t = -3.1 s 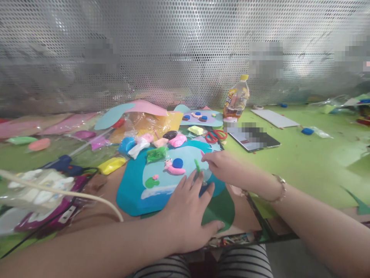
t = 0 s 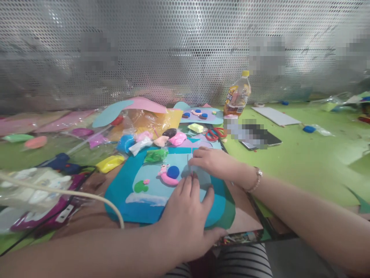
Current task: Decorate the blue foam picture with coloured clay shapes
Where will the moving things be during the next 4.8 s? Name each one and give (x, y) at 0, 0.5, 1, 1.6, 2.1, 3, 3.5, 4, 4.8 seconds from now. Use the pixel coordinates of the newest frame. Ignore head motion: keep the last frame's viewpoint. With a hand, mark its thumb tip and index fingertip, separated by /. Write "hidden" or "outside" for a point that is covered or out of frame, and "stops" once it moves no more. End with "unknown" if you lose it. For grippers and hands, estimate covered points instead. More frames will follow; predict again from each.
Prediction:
blue foam picture with clay snail: (165, 184) (165, 184) (165, 184) (165, 184) (165, 184) (166, 184) (169, 177) (172, 175) (172, 175)
pink plastic sculpting tool: (191, 168) (191, 169) (192, 169) (191, 169) (192, 166) (199, 158) (207, 155) (204, 161) (203, 161)
left hand: (226, 231)/(211, 188) (226, 230)/(212, 188) (226, 231)/(212, 188) (225, 231)/(212, 188) (225, 231)/(213, 188) (223, 239)/(212, 205) (231, 242)/(221, 197) (225, 222)/(216, 185) unknown
right hand: (197, 164)/(192, 167) (196, 166)/(193, 168) (197, 165)/(195, 168) (197, 165)/(195, 168) (199, 160)/(197, 163) (205, 159)/(208, 165) (213, 158)/(204, 153) (210, 168)/(208, 169) (208, 166)/(208, 169)

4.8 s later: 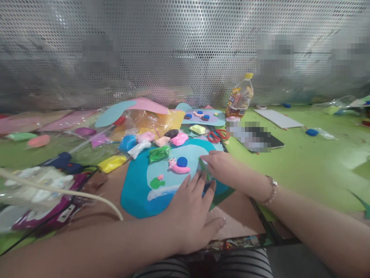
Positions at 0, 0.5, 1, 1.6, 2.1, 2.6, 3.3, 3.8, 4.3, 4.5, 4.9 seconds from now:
right hand: (210, 167)/(210, 171) (210, 167)/(208, 168) (212, 171)/(211, 172) (214, 173)/(214, 174) (213, 172)/(208, 169) (213, 176)/(211, 174) (212, 174)/(208, 172) (211, 174)/(208, 170) (215, 178)/(210, 174) (217, 177)/(209, 171) (216, 181)/(209, 175)

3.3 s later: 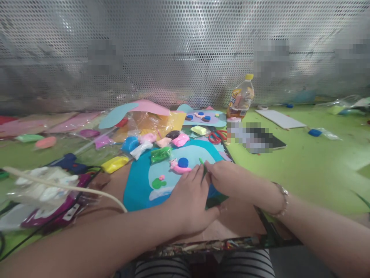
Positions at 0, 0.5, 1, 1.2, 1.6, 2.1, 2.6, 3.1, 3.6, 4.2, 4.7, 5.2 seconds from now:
left hand: (223, 208)/(210, 170) (221, 208)/(207, 169) (221, 208)/(206, 172) (219, 209)/(207, 174) (217, 208)/(208, 176) (216, 208)/(208, 177) (217, 210)/(205, 179) (215, 208)/(206, 180) (216, 208)/(206, 181) (215, 206)/(205, 183) (216, 206)/(209, 181) (216, 208)/(207, 182)
right hand: (213, 175)/(209, 173) (212, 174)/(209, 171) (216, 178)/(211, 175) (218, 178)/(210, 172) (217, 182)/(211, 176) (220, 189)/(211, 181) (221, 186)/(213, 179) (219, 187)/(210, 179) (223, 181)/(222, 185) (217, 171)/(214, 174) (217, 172)/(216, 176) (217, 176)/(222, 182)

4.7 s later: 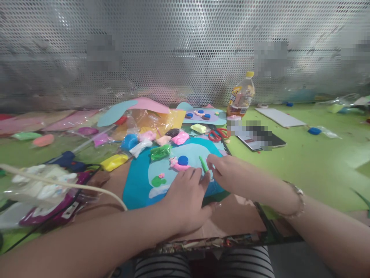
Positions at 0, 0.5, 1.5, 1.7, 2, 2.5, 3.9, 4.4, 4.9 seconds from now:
pink plastic sculpting tool: (210, 167) (210, 167) hidden hidden hidden hidden (209, 160) (210, 150) (210, 150)
left hand: (216, 204)/(209, 179) (215, 206)/(206, 180) (209, 205)/(203, 194) (211, 205)/(204, 194) (210, 204)/(204, 189) (211, 205)/(203, 193) (218, 210)/(211, 175) (225, 216)/(214, 174) (224, 216)/(212, 174)
right hand: (217, 170)/(216, 174) (217, 174)/(222, 180) (216, 185)/(218, 189) (217, 186)/(219, 190) (218, 177)/(217, 183) (213, 182)/(220, 189) (213, 158)/(207, 158) (214, 154)/(208, 152) (215, 154)/(209, 153)

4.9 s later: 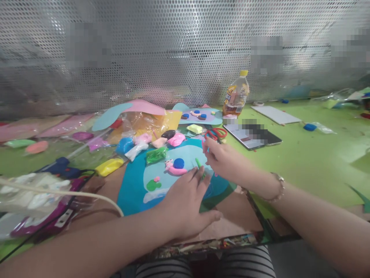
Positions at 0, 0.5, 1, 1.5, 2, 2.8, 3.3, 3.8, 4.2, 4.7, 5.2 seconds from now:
pink plastic sculpting tool: (205, 151) (206, 151) (207, 156) (204, 163) hidden hidden hidden hidden (208, 162) stops
left hand: (221, 217)/(209, 174) (222, 215)/(212, 177) (221, 213)/(212, 176) (215, 212)/(206, 182) (214, 211)/(207, 177) (215, 210)/(207, 176) (213, 210)/(206, 176) (214, 210)/(208, 177) (216, 210)/(204, 185) (216, 208)/(209, 177) (217, 209)/(209, 176)
right hand: (210, 155)/(204, 154) (211, 155)/(204, 154) (212, 159)/(205, 157) (215, 174)/(210, 177) (213, 176)/(209, 180) (215, 184)/(205, 176) (216, 180)/(199, 163) (214, 180)/(198, 162) (213, 164)/(207, 165) (215, 169)/(218, 170) (214, 169)/(213, 170)

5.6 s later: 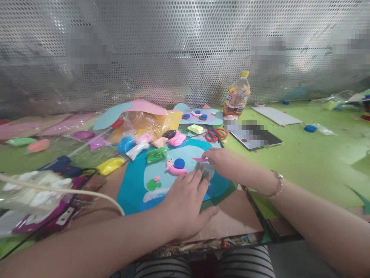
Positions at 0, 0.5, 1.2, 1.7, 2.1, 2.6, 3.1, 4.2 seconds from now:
pink plastic sculpting tool: (201, 160) (197, 161) (198, 157) (197, 159) (196, 162) (195, 174) (196, 178) (197, 182)
left hand: (219, 209)/(210, 176) (220, 215)/(208, 176) (223, 207)/(208, 173) (232, 243)/(216, 195) (232, 271)/(227, 212) (237, 262)/(222, 202) stops
right hand: (212, 161)/(204, 160) (206, 158)/(205, 165) (206, 155)/(205, 161) (208, 157)/(205, 162) (203, 160)/(205, 165) (201, 174)/(209, 177) (202, 178)/(211, 182) (205, 182)/(213, 186)

